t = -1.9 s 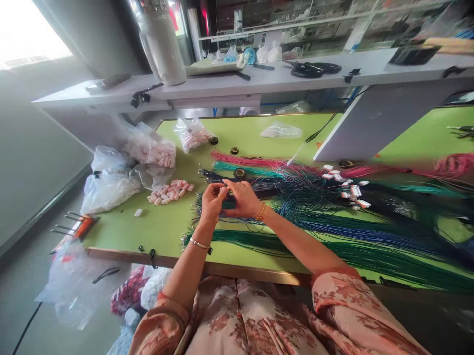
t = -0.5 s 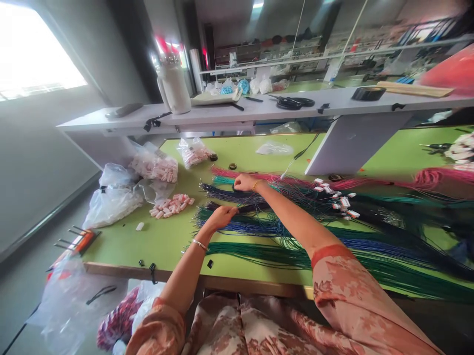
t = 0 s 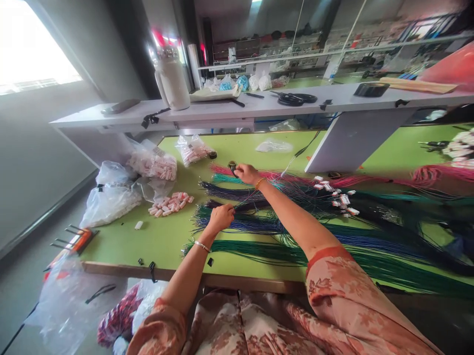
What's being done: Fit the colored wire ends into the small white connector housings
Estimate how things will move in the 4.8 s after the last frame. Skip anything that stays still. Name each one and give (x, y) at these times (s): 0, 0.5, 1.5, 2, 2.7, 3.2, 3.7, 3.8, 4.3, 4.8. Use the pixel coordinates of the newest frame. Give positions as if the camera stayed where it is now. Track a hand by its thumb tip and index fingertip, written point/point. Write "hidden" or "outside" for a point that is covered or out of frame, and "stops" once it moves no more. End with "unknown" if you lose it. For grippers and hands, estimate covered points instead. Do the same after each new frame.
black tape roll: (233, 168) (243, 205) (242, 208) (244, 209) (239, 203) (235, 198) (246, 212) (246, 216) (242, 208) (238, 200)
wire harness with white connector: (236, 207) (236, 207) (237, 207) (238, 208) (237, 209) (237, 213) (238, 214) stops
left hand: (233, 211)/(236, 216) (237, 205)/(237, 212) (235, 207)/(237, 205) (238, 207)/(236, 209) (237, 212)/(240, 212) (239, 212)/(236, 214) (240, 211)/(233, 215) (241, 212)/(234, 214) (241, 216)/(241, 216) (241, 218)/(241, 217)
right hand: (236, 173)/(235, 175) (246, 205)/(245, 209) (241, 211)/(241, 213) (242, 211)/(241, 210) (233, 208)/(238, 208) (233, 203)/(233, 194) (248, 221)/(252, 218) (248, 225)/(249, 219) (237, 202)/(239, 201) (234, 207)/(235, 197)

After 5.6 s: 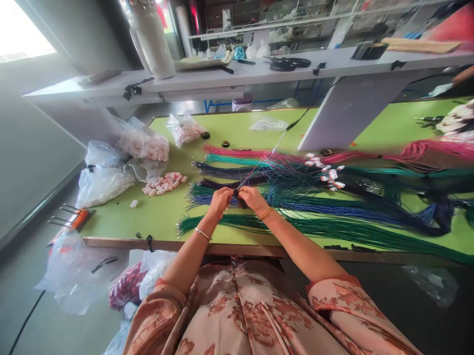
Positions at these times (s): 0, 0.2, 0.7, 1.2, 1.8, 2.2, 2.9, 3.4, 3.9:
black tape roll: (238, 193) (236, 191) (230, 185) (223, 178) (225, 176) stops
wire harness with white connector: (235, 192) (237, 192) (236, 196) (230, 193) (223, 191) (225, 187) (304, 157) hidden hidden
right hand: (238, 194)/(237, 198) (237, 196)/(238, 199) (235, 204)/(237, 209) (219, 183)/(217, 177) (223, 172)/(220, 169) (229, 190)/(225, 188) (299, 153)/(292, 157) (313, 168)/(325, 163) (312, 166)/(320, 166)

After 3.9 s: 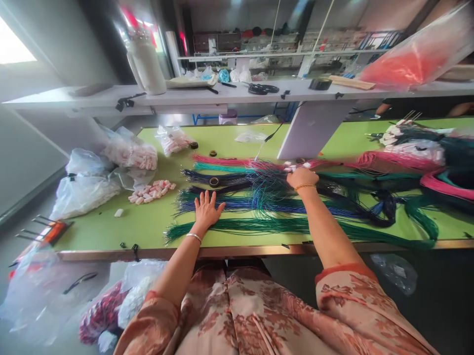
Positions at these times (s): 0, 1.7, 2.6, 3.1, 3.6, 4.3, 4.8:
black tape roll: (213, 181) (211, 175) (227, 165) stops
small white connector housing: hidden hidden hidden (154, 209) (155, 217) (171, 218) (172, 219)
green wire: hidden hidden hidden (216, 228) (209, 221) (218, 224) (218, 224)
left hand: (224, 204)/(214, 192) (224, 224)/(216, 209) unknown
right hand: (289, 173)/(296, 173) (214, 179)/(214, 178) (203, 196)/(201, 198) (185, 227)/(186, 228) (172, 221)/(173, 221) (181, 223)/(184, 225) (183, 224)/(186, 225)

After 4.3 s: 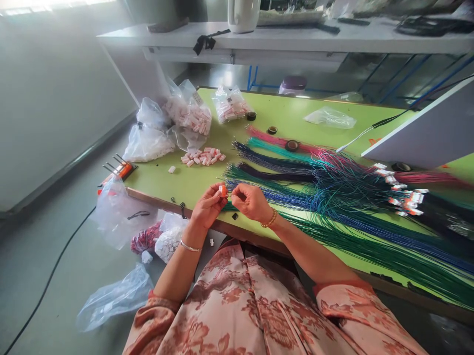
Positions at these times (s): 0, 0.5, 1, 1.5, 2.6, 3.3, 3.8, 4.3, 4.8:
small white connector housing: (222, 189) (224, 190) (225, 192) (224, 196) (223, 196) (227, 190) (235, 189) stops
blue wire: hidden hidden hidden hidden hidden (282, 195) (286, 202) stops
left hand: (222, 192)/(223, 185) (224, 193)/(224, 187) (226, 194)/(226, 188) (228, 197)/(225, 194) (225, 197)/(223, 194) (229, 191)/(227, 187) (235, 192)/(234, 185) (237, 191)/(236, 186) (239, 190)/(236, 187)
right hand: (232, 198)/(235, 201) (235, 199)/(236, 201) (235, 200)/(237, 202) (232, 202)/(234, 206) (248, 182)/(247, 182) (239, 184)/(239, 186) (243, 194)/(243, 197) stops

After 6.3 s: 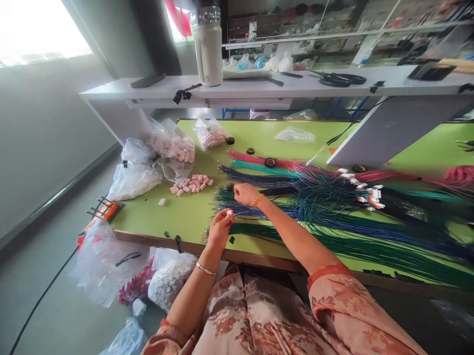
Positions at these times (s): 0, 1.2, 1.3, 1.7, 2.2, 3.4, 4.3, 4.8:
small white connector housing: (230, 213) (234, 210) stops
dark green wire: (261, 199) (280, 215) (281, 216) (283, 219) (284, 219) (268, 216) hidden hidden
right hand: (237, 195)/(236, 196) (243, 212)/(245, 215) (244, 214)/(246, 216) (246, 215)/(248, 218) (246, 215)/(248, 218) (249, 191)/(249, 191) (255, 183)/(254, 184) (253, 183)/(252, 185)

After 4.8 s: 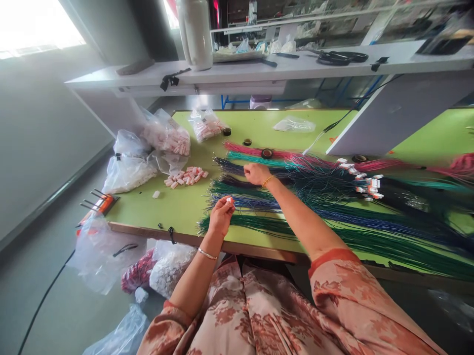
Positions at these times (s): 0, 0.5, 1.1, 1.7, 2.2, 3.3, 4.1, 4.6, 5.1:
black wire: hidden (264, 180) (280, 197) (280, 200) (281, 200) (278, 202) (262, 198) hidden hidden
left hand: (232, 200)/(229, 199) (232, 200)/(229, 199) (234, 198)/(231, 193) (236, 197)/(233, 194) stops
right hand: (247, 174)/(246, 177) (228, 177)/(228, 178) (242, 199)/(243, 200) (242, 200)/(243, 202) (242, 200)/(243, 203) (239, 199)/(241, 202) (242, 177)/(241, 174) (235, 169)/(235, 171) (228, 170)/(227, 171)

